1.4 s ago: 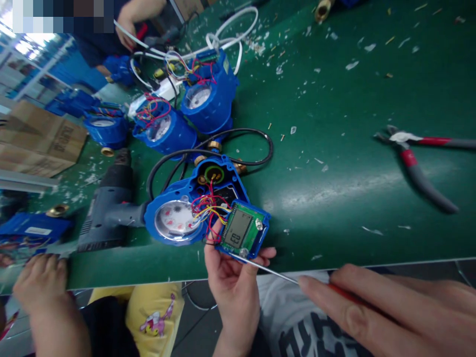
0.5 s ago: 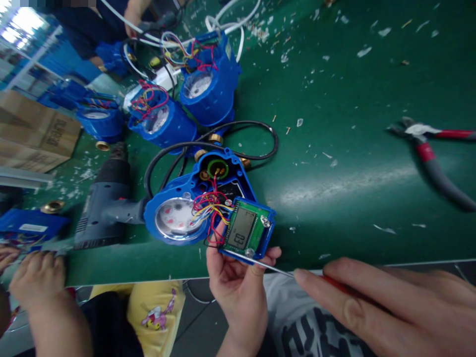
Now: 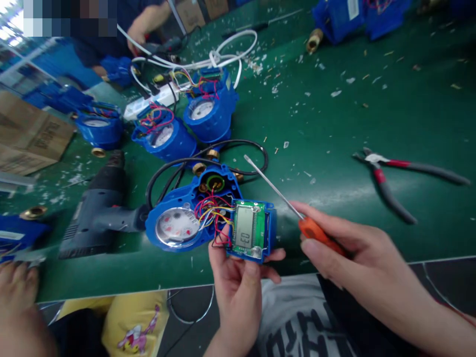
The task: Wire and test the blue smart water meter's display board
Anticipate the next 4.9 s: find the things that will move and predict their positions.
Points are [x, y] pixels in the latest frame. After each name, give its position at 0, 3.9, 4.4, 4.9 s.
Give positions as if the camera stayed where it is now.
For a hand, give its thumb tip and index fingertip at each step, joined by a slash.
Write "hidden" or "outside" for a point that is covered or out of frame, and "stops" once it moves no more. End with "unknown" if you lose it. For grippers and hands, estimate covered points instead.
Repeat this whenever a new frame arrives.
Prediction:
orange-handled screwdriver: [301, 217] [294, 245] stops
left hand: [255, 258]/[234, 232] [244, 263]/[224, 216] [242, 258]/[224, 216] [237, 255]/[229, 223]
right hand: [289, 235]/[273, 209] [346, 247]/[294, 248] stops

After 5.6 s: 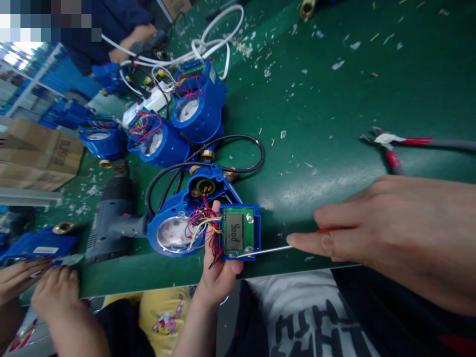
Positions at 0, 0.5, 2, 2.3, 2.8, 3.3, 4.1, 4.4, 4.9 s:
orange-handled screwdriver: hidden hidden [288, 244] [279, 247] [290, 248] [285, 245] [282, 254] [282, 264] [287, 271]
left hand: [242, 258]/[214, 217] [242, 262]/[218, 218] [241, 260]/[220, 222] [239, 261]/[209, 217] [241, 260]/[210, 219] [241, 263]/[213, 221] [242, 258]/[214, 219] [239, 249]/[215, 217] [240, 247]/[223, 213]

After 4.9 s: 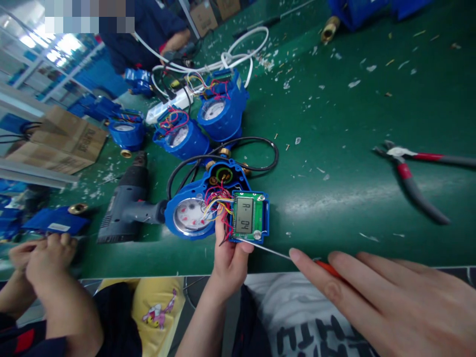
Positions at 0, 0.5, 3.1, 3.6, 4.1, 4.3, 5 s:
green LCD display board in blue holder: [250, 217] [252, 217] [245, 199] [237, 201] [249, 212] [254, 216] [252, 211]
orange-handled screwdriver: [297, 261] [298, 264] [323, 188] stops
right hand: [351, 298]/[298, 258] [345, 308]/[295, 260] [249, 219]/[257, 233] [229, 237]/[246, 240] [298, 167]/[294, 171] [295, 180]/[300, 188] [265, 236]/[256, 177]

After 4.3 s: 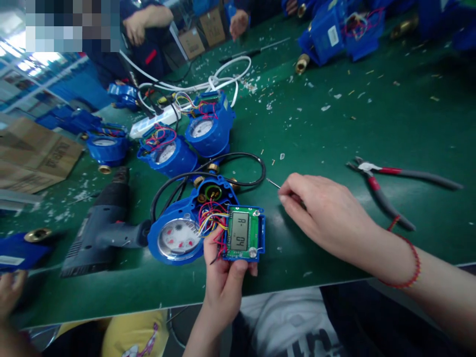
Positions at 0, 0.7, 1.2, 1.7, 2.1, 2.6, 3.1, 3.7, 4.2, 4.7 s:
green LCD display board in blue holder: [245, 233] [243, 228] [247, 225] [248, 225] [249, 227] [250, 223] [250, 224] [250, 224] [249, 225] [247, 228]
left hand: [239, 256]/[226, 229] [240, 252]/[221, 227] [241, 251]/[210, 238] [234, 250]/[240, 246] [230, 250]/[245, 245] [227, 257]/[233, 277] [205, 292]/[194, 298] [234, 252]/[235, 250] [243, 271]/[239, 261] [272, 260]/[226, 203]
right hand: [283, 195]/[288, 202] [257, 254]/[246, 193] [257, 250]/[247, 197] [261, 244]/[247, 196] [264, 244]/[248, 197] [261, 246]/[248, 193] [261, 248]/[248, 192] [262, 245]/[249, 194] [259, 248]/[251, 193] [261, 254]/[246, 199]

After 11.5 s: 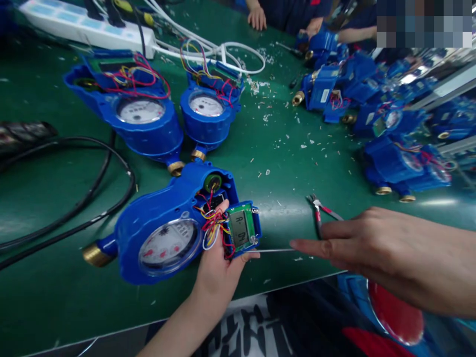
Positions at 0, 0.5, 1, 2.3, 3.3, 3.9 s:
orange-handled screwdriver: [297, 249] [289, 229] [284, 226] [289, 241] hidden [294, 207]
left hand: [257, 244]/[223, 203] [258, 246]/[227, 203] [258, 243]/[227, 198] [251, 242]/[235, 213] [256, 247]/[219, 203] [254, 245]/[211, 202]
right hand: [342, 243]/[288, 255] [315, 227]/[285, 242] [307, 222]/[275, 232] [339, 253]/[300, 259] unknown

